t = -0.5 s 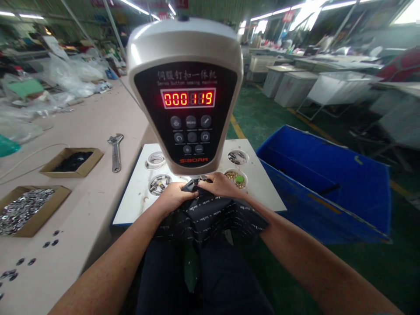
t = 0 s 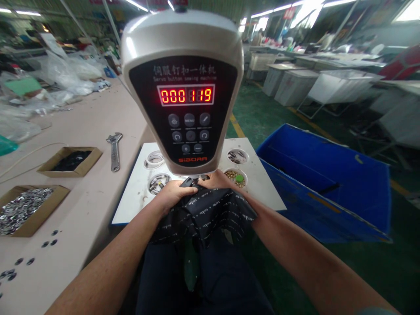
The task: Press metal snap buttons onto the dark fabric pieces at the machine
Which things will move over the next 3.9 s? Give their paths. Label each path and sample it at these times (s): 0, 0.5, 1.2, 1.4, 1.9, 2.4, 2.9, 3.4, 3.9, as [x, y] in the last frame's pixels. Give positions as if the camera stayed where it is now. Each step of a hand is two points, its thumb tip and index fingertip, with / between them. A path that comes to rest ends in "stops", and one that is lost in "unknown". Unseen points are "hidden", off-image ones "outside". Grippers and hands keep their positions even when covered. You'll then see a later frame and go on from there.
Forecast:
dark printed fabric piece: [203, 213] [207, 218] [209, 220] [206, 222] [208, 221] [208, 224] stops
left hand: [198, 190]/[197, 190] [198, 191]/[196, 191] [197, 193]/[196, 192] [196, 190]/[194, 193] [192, 188]/[187, 186] stops
right hand: [197, 180]/[195, 180] [202, 182]/[199, 178] [200, 186]/[198, 187] [201, 185]/[199, 186] [203, 187]/[198, 187] [201, 191]/[199, 189] stops

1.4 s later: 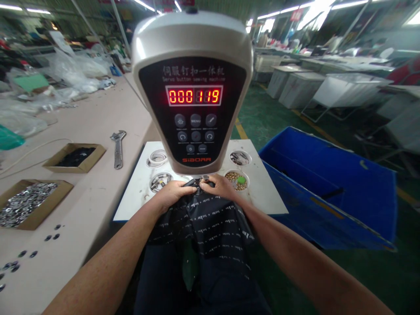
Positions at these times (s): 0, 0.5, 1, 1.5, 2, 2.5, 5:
left hand: [197, 190]/[195, 193] [193, 188]/[188, 186] stops
right hand: [202, 185]/[201, 186] [204, 187]/[199, 187] [203, 191]/[200, 189] [202, 191]/[199, 189] [203, 190]/[200, 189] [203, 191]/[199, 189] outside

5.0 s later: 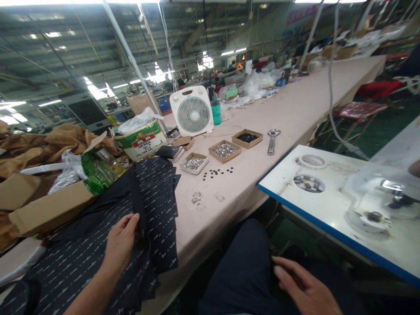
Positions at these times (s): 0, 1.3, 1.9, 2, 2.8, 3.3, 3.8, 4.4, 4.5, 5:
dark printed fabric piece: [135, 229] [266, 258] [283, 262] [292, 267] [298, 278] [289, 277] [273, 271] [264, 266] [268, 263] [267, 261]
left hand: [138, 215]/[140, 218] [268, 208]/[270, 210] [283, 238]/[272, 237] [287, 238]/[286, 236] [291, 256]/[285, 255] [281, 241]/[276, 244] [265, 245]/[261, 248] [249, 268]/[249, 259] [252, 271]/[251, 261] [254, 269]/[252, 257]
right hand: [276, 267]/[272, 261] [299, 239]/[296, 241] [308, 252]/[314, 249] [308, 241]/[306, 237] [297, 245]/[295, 241] [290, 251]/[287, 248] [271, 250]/[271, 244] [212, 195]/[213, 197] [212, 188]/[213, 188] [212, 177]/[211, 179]

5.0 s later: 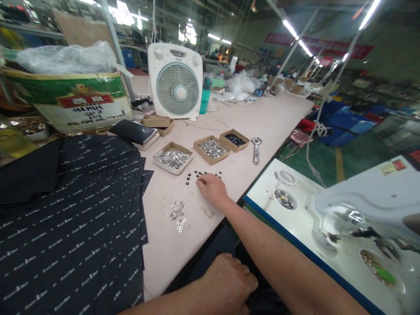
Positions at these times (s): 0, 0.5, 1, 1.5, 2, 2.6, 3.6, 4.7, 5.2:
dark printed fabric piece: [262, 297] outside outside outside outside outside outside outside outside
black snap button cap: [198, 178] [249, 239] outside outside outside outside hidden hidden hidden
left hand: [248, 309]/[245, 292] [236, 296]/[249, 294] outside outside outside outside outside outside outside
right hand: [200, 182]/[198, 184] [248, 244]/[248, 237] outside outside outside/[274, 310] outside outside/[258, 305] [277, 314]/[264, 305] [264, 301]/[265, 313]

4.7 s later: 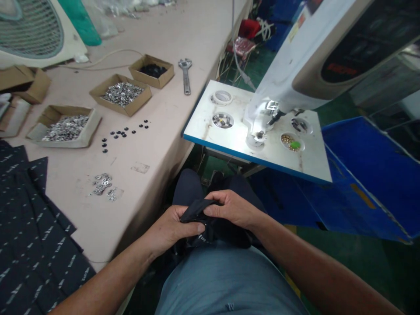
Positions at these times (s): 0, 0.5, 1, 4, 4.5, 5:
dark printed fabric piece: [207, 223] [204, 220] [205, 224] hidden hidden [238, 207]
left hand: [204, 228]/[201, 228] [201, 218]/[200, 217] [205, 232]/[203, 231] unknown
right hand: [203, 211]/[201, 210] [206, 206]/[210, 212] [170, 180]/[167, 179] [272, 126]/[281, 123] [277, 125]/[280, 122] [258, 172]/[246, 162]

